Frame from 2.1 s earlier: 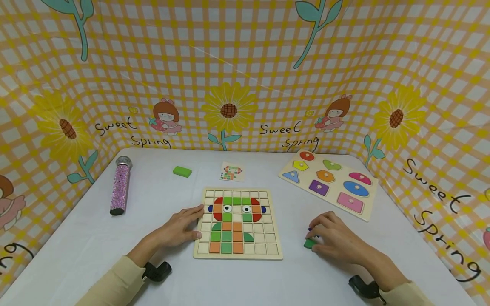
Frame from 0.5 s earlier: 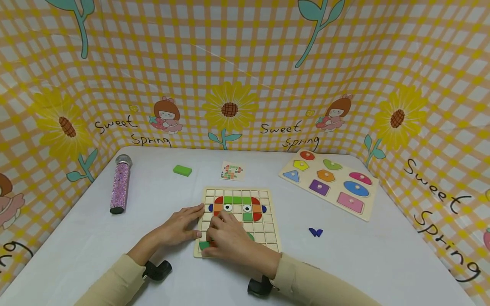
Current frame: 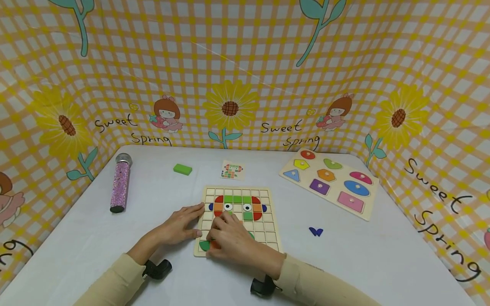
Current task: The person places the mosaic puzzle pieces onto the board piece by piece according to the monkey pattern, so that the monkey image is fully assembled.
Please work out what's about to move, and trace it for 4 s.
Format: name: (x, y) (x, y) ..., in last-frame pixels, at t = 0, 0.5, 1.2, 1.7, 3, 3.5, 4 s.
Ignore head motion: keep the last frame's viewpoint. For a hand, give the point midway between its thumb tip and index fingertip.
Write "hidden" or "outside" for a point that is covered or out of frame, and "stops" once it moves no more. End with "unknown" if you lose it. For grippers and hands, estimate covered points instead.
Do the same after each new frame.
blue semicircle puzzle piece: (313, 230) (313, 230) (313, 230) (313, 230) (313, 230) (299, 228) (252, 231)
right hand: (221, 246) (222, 244) (222, 243) (260, 232) (323, 230) (310, 228) (264, 231)

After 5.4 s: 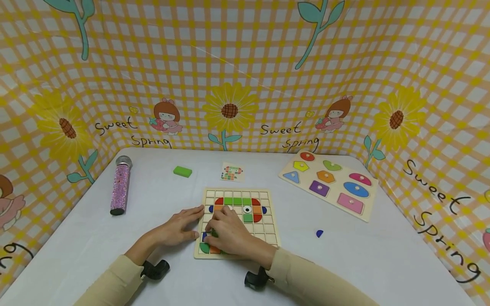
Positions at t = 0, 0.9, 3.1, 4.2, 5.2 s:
blue semicircle puzzle piece: (319, 234) (319, 234) (313, 237) (273, 233) (212, 225)
right hand: (219, 234) (229, 235) (326, 235) (284, 233) (224, 224)

